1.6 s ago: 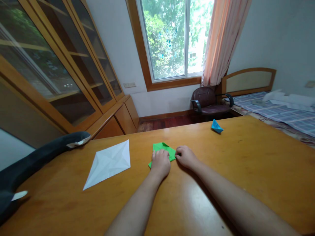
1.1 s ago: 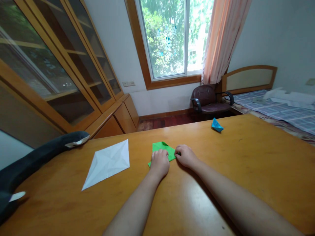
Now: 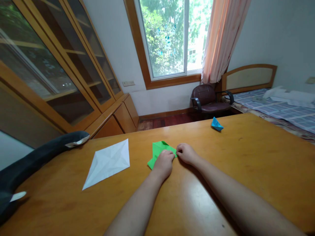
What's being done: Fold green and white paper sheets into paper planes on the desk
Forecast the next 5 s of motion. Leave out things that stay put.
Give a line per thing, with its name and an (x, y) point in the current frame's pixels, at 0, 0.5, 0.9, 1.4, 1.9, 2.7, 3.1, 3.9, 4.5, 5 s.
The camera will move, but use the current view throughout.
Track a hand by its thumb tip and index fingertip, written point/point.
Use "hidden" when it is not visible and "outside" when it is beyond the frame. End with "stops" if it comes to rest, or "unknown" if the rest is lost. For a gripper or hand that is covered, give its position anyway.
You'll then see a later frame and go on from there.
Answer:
folded green paper: (161, 151) (162, 152) (162, 151) (162, 151) (163, 151) (171, 153) stops
left hand: (173, 158)/(177, 159) (175, 159)/(179, 156) (175, 158)/(179, 156) (173, 157)/(175, 159) (170, 154)/(169, 156) (177, 164)/(177, 165) (172, 161)/(170, 155) (170, 164)/(170, 152) (172, 164)/(170, 152) (172, 166)/(169, 151)
right hand: (178, 153)/(177, 155) (184, 153)/(177, 153) (182, 153)/(180, 154) (180, 154)/(180, 157) (180, 153)/(180, 156) (179, 152)/(172, 145) (176, 156)/(172, 153) (171, 163)/(168, 156) stops

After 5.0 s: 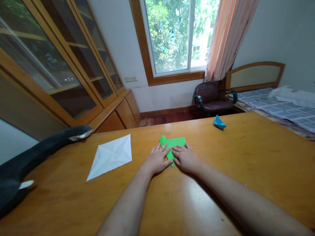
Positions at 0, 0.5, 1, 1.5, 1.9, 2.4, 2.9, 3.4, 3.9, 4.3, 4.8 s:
left hand: (173, 161)/(171, 148) (173, 162)/(171, 148) (176, 170)/(171, 147) (171, 157)/(170, 148) (173, 160)/(170, 147) unknown

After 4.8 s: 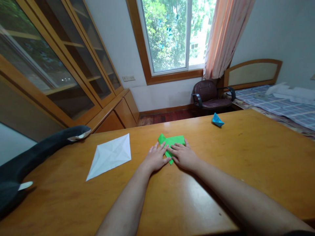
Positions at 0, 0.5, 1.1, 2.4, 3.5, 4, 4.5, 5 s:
right hand: (172, 157)/(167, 149) (171, 160)/(167, 161) (171, 160)/(163, 156) (177, 152)/(174, 152) (172, 157)/(167, 152) (173, 156)/(168, 154) (176, 149)/(174, 146) (176, 152)/(176, 150)

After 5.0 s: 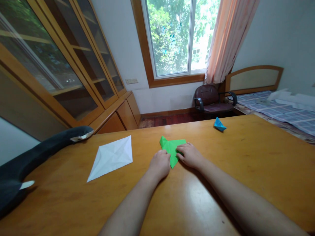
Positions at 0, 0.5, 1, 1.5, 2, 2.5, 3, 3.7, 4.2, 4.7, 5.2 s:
folded green paper: (172, 150) (172, 152) (172, 155) (172, 155) (171, 156) (170, 155) (171, 157) (172, 158) (173, 158) (172, 158) (170, 158)
left hand: (170, 159)/(170, 162) (166, 156)/(166, 158) (167, 155)/(167, 155) (168, 155)/(167, 154) (168, 155)/(168, 155) (168, 154)/(168, 157) (165, 156)/(168, 153) (165, 157)/(167, 153) (164, 158)/(166, 153) (165, 157)/(167, 153) (164, 160)/(168, 158)
right hand: (177, 155)/(177, 154) (174, 161)/(178, 163) (173, 164)/(176, 169) (175, 164)/(176, 169) (174, 162)/(175, 167) (169, 157)/(167, 154) (168, 157)/(166, 152) (172, 151)/(169, 145) (181, 145)/(176, 138) (174, 155)/(170, 154) (174, 157)/(169, 153)

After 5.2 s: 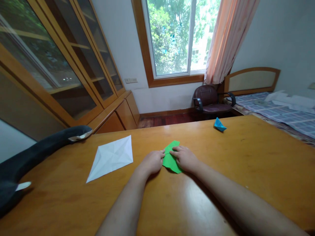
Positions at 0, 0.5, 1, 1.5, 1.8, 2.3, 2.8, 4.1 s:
left hand: (165, 160)/(169, 158) (167, 158)/(169, 157) (166, 154)/(166, 153) (166, 156)/(164, 149) (168, 158)/(167, 149) (168, 158)/(168, 149) (168, 157)/(168, 149) (173, 164)/(169, 149)
right hand: (175, 157)/(169, 154) (175, 157)/(169, 154) (180, 157)/(173, 152) (179, 164)/(170, 164) (174, 162)/(167, 156) (175, 163)/(167, 155) (172, 168)/(166, 156) (173, 174)/(167, 156)

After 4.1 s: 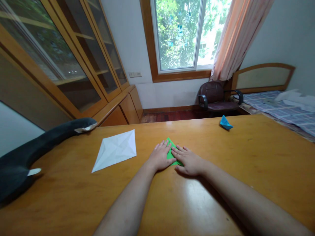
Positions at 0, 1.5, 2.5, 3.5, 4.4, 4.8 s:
right hand: (176, 169)/(170, 152) (178, 156)/(173, 152) (172, 146)/(170, 143) (186, 163)/(183, 163) (175, 156)/(167, 148) (172, 159)/(171, 147)

